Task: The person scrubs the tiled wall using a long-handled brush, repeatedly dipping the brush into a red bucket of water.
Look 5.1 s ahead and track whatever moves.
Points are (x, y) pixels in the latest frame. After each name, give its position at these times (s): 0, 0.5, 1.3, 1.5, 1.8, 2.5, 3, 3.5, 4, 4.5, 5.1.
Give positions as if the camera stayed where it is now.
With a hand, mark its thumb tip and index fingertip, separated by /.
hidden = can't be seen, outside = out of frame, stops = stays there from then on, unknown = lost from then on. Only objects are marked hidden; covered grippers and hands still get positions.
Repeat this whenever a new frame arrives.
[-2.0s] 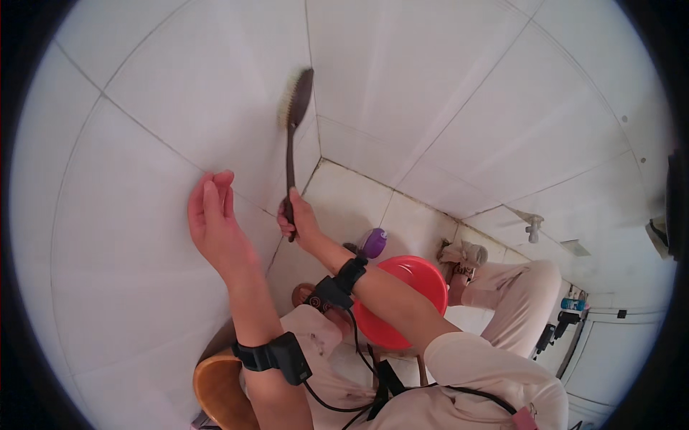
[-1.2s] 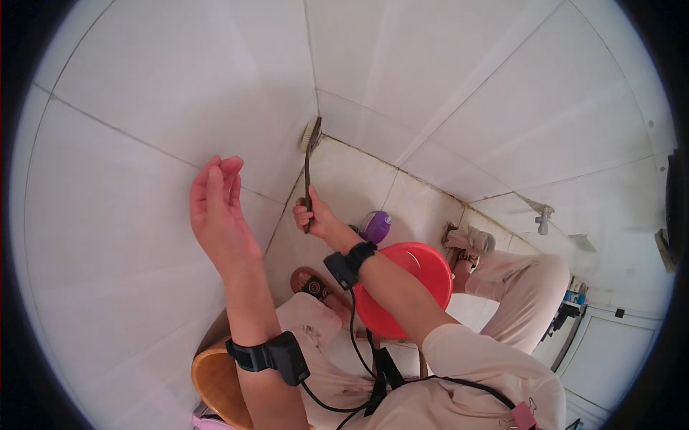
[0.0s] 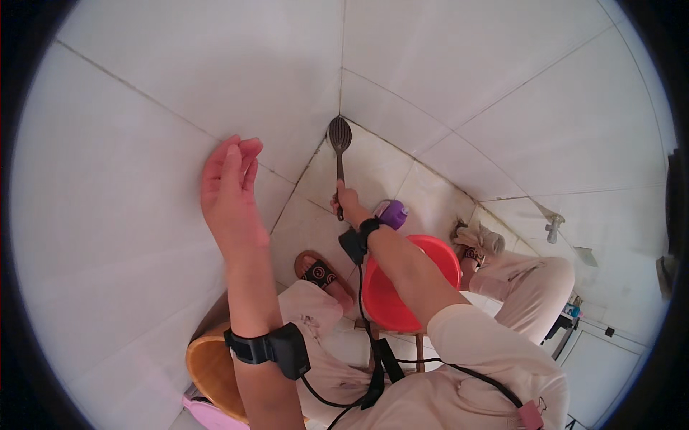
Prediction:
dark long-handled scrub brush: (340, 161) (323, 173) (310, 183) (292, 218) (330, 168) (325, 206) (355, 71) (26, 188) hidden hidden hidden
right hand: (338, 177)/(336, 197) (321, 192)/(314, 212) (312, 192)/(300, 208) (296, 229)/(287, 247) (327, 183)/(319, 200) (335, 221)/(333, 240) (415, 198)/(387, 216) (522, 213)/(510, 213) (517, 216)/(507, 217) (510, 219)/(502, 218) (507, 224)/(500, 220)

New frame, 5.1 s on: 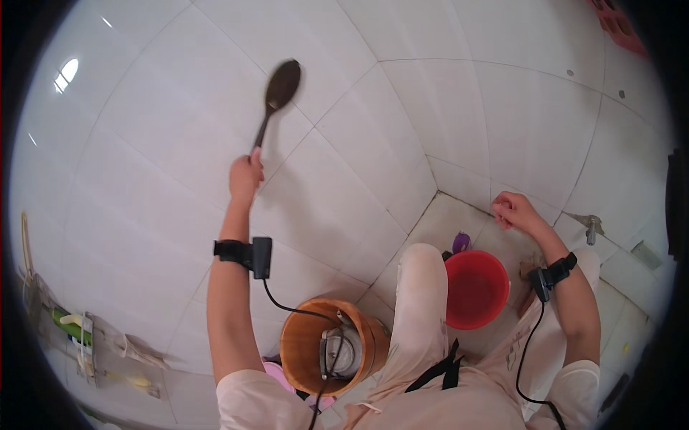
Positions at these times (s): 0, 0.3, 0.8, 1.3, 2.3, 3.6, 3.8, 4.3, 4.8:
dark long-handled scrub brush: (266, 118) (302, 147) (317, 180) (444, 186) (487, 291) (486, 269) (485, 270) (478, 261) (475, 280)
red plastic bucket: (474, 289) (474, 289) (474, 289) (474, 289) (474, 289) (477, 275) (477, 273) (474, 271) (473, 269)
left hand: (261, 150)/(263, 172) (282, 171)/(278, 189) (300, 200)/(296, 220) (461, 197)/(474, 197) (448, 258)/(446, 260) (456, 257)/(456, 254) (454, 257)/(452, 253) (450, 260)/(447, 255) (474, 266)/(481, 268)
right hand: (496, 207)/(497, 209) (493, 211)/(494, 212) (492, 212)/(492, 213) (474, 207)/(479, 201) (503, 290)/(500, 287) (504, 269)/(501, 269) (501, 272)/(498, 272) (493, 258)/(490, 258) (474, 277)/(471, 277)

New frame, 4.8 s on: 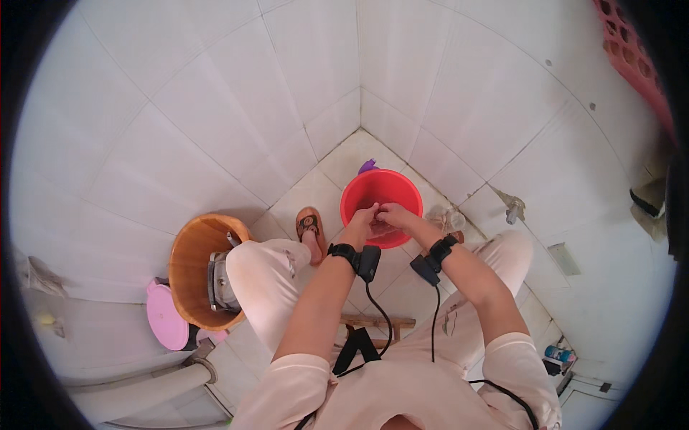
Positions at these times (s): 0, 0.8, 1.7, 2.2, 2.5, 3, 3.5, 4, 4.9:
dark long-handled scrub brush: (379, 220) (365, 206) (276, 93) (230, 80) (180, 14) (245, 36) (234, 88) (154, 20) (152, 112)
left hand: (380, 205)/(387, 209) (351, 214)/(340, 218) (239, 113)/(223, 124) (198, 111)/(184, 124) (152, 58)/(146, 82) (212, 62)/(195, 81) (209, 115)/(196, 138) (137, 72)/(139, 101) (156, 159)/(167, 172)
right hand: (379, 217)/(375, 215) (372, 176)/(371, 176) (402, 173)/(399, 168) (389, 156)/(387, 148) (381, 157)/(380, 148) (367, 156)/(367, 149) (368, 162)/(365, 157) (374, 157)/(376, 150) (338, 171)/(339, 159)

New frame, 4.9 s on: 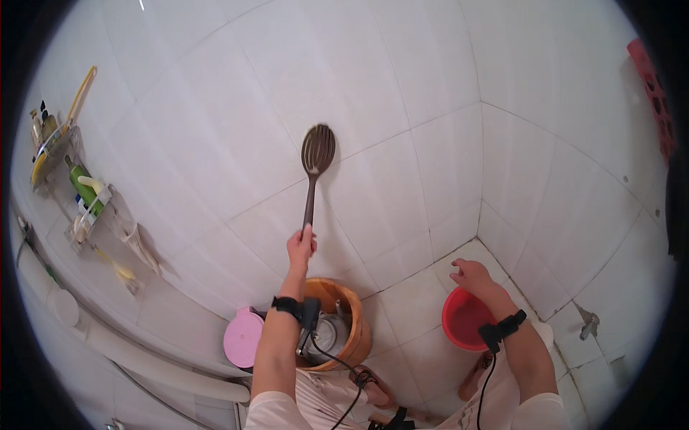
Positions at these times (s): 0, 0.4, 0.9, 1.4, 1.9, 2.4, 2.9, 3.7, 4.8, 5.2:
dark long-handled scrub brush: (312, 185) (306, 168) (297, 76) (321, 82) (323, 103) (347, 146) (344, 147) (365, 207) (393, 232) (384, 178)
left hand: (308, 223)/(312, 235) (310, 206)/(318, 219) (296, 120)/(304, 140) (318, 121)/(324, 140) (320, 143)/(325, 162) (339, 183)/(344, 200) (337, 185)/(339, 202) (344, 239)/(340, 250) (372, 257)/(363, 269) (363, 209)/(354, 219)
right hand: (453, 276)/(456, 265) (457, 278)/(460, 267) (457, 279)/(460, 267) (462, 282)/(466, 270) (462, 282)/(466, 268) (466, 283)/(468, 270) (464, 286)/(468, 272) (470, 288)/(472, 274) (465, 292)/(468, 281) (466, 293)/(467, 281)

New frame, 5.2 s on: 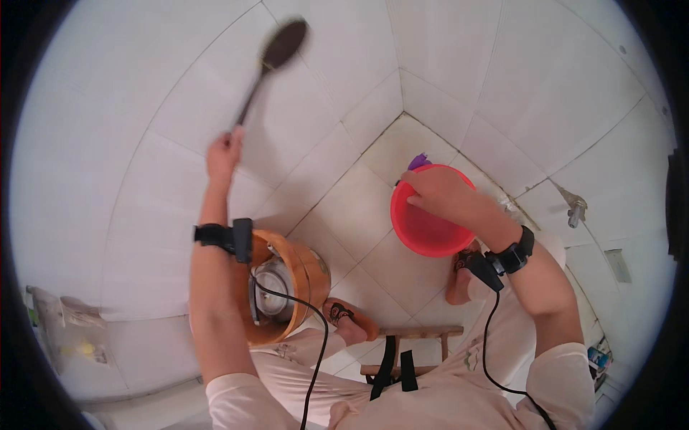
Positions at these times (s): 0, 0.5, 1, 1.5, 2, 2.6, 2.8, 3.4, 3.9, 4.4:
dark long-handled scrub brush: (259, 80) (299, 72) (352, 134) (358, 148) (366, 135) (370, 143) (359, 177) (376, 123) (364, 200) (347, 111)
left hand: (245, 130)/(241, 146) (278, 114)/(268, 129) (335, 150)/(324, 159) (344, 158)/(334, 165) (353, 151)/(343, 157) (358, 159)/(351, 173) (350, 193)/(347, 208) (361, 138)/(351, 145) (360, 216)/(364, 231) (327, 137)/(315, 150)
right hand: (418, 199)/(413, 182) (427, 199)/(423, 180) (427, 200)/(423, 179) (427, 198)/(428, 183) (429, 201)/(425, 179) (429, 201)/(426, 180) (434, 201)/(431, 180) (431, 202)/(429, 182) (431, 201)/(432, 184) (426, 202)/(423, 183)

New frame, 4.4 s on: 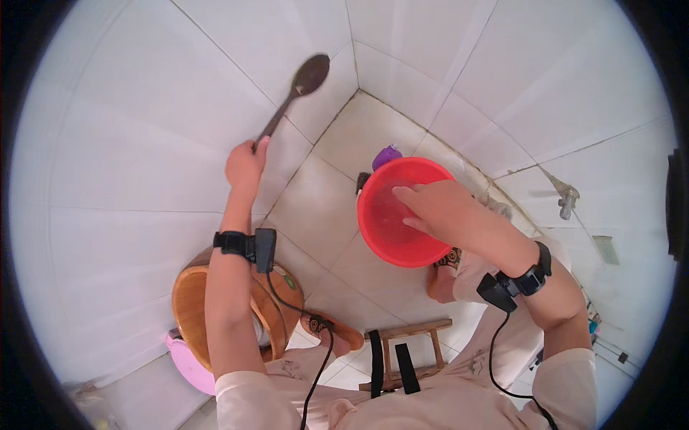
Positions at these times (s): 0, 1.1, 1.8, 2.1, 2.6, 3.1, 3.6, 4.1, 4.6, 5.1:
dark long-handled scrub brush: (287, 101) (213, 159) (168, 172) (173, 176) (175, 145) (117, 98) (155, 102) (151, 159) (33, 150) (47, 213)
left hand: (266, 138)/(254, 156) (185, 211)/(187, 234) (176, 240)/(189, 255) (211, 236)/(237, 243) (242, 221)/(270, 210) (153, 279)/(159, 270) (152, 287)/(157, 276) (144, 292)/(148, 281) (143, 290)/(144, 278) (136, 294)/(136, 282)
right hand: (412, 220)/(405, 194) (396, 227)/(399, 206) (395, 229)/(398, 207) (371, 227)/(368, 206) (228, 201)/(239, 212) (167, 85)/(200, 93) (191, 63)/(230, 42) (171, 123)/(205, 98) (44, 125)/(80, 93) (51, 196)/(78, 151)

